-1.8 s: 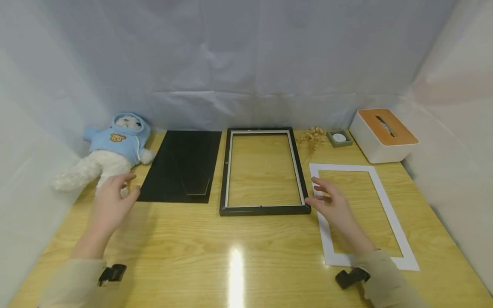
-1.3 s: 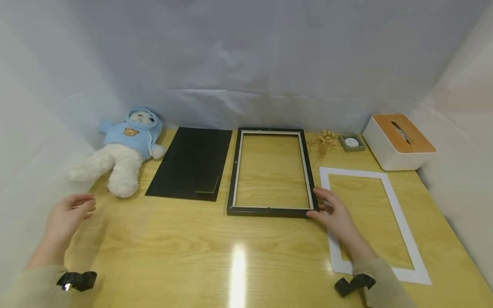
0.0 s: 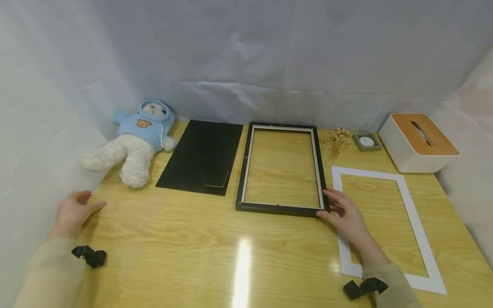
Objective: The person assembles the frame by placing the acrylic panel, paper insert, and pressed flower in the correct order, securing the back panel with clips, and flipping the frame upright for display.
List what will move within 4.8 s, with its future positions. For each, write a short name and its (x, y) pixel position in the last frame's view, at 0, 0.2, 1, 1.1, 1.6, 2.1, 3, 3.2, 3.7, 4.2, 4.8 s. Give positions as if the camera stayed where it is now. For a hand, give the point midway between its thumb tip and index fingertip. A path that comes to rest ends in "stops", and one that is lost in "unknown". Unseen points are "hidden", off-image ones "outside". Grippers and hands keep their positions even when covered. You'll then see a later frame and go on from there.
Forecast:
clear acrylic panel: (109, 235) (110, 235) (116, 238) (116, 238) (122, 227) (152, 196) (208, 163) (218, 157) (244, 146) (267, 139) (284, 148)
left hand: (96, 194) (93, 197) (92, 195) (89, 193) (91, 178) (109, 160) (168, 128) (178, 123) (203, 112) (223, 102) (244, 109)

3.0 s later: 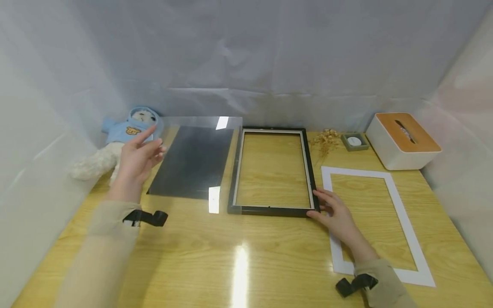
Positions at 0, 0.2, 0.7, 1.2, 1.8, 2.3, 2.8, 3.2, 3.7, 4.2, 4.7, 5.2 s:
clear acrylic panel: (194, 165) (204, 159) (230, 148) (254, 141) (272, 149) (274, 157) (276, 158) (275, 159) (272, 165) stops
left hand: (157, 133) (167, 128) (192, 117) (212, 107) (234, 113) (241, 118) (241, 131) (238, 151) (235, 158) (234, 161) (235, 165) (237, 166)

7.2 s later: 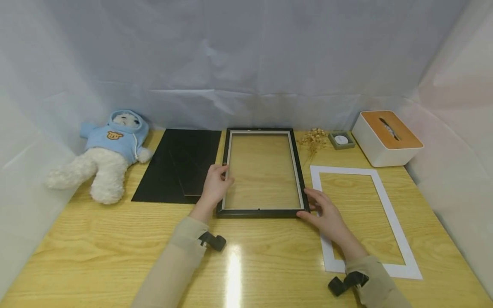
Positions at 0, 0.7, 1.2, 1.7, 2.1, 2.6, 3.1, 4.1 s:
left hand: (226, 172) (221, 169) (219, 184) (218, 189) stops

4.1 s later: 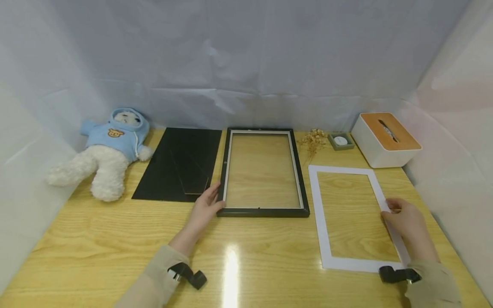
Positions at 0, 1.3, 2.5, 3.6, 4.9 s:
white paper mat insert: (355, 216) (360, 212) (307, 169) (265, 161) (262, 167)
right hand: (374, 204) (381, 196) (329, 161) (287, 148) (282, 163)

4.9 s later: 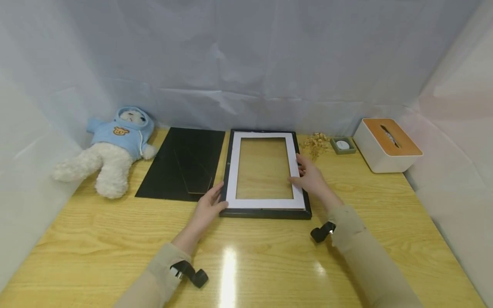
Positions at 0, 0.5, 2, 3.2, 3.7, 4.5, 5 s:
right hand: (285, 165) (284, 169) (296, 150) (311, 152) (311, 153) (314, 158) (316, 157)

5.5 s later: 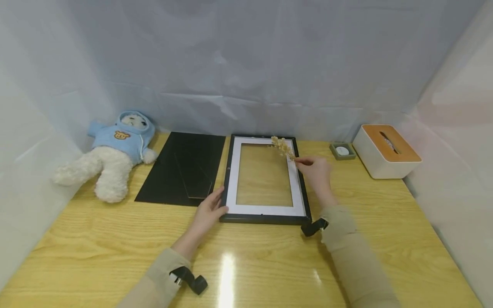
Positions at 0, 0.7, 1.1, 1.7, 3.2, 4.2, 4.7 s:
dried flower sprig: (283, 147) (264, 157) stops
left hand: (220, 195) (220, 195) (221, 195) (221, 195) (220, 196) (176, 176) (182, 177)
right hand: (289, 160) (266, 170) (258, 171) (272, 169) (292, 198) stops

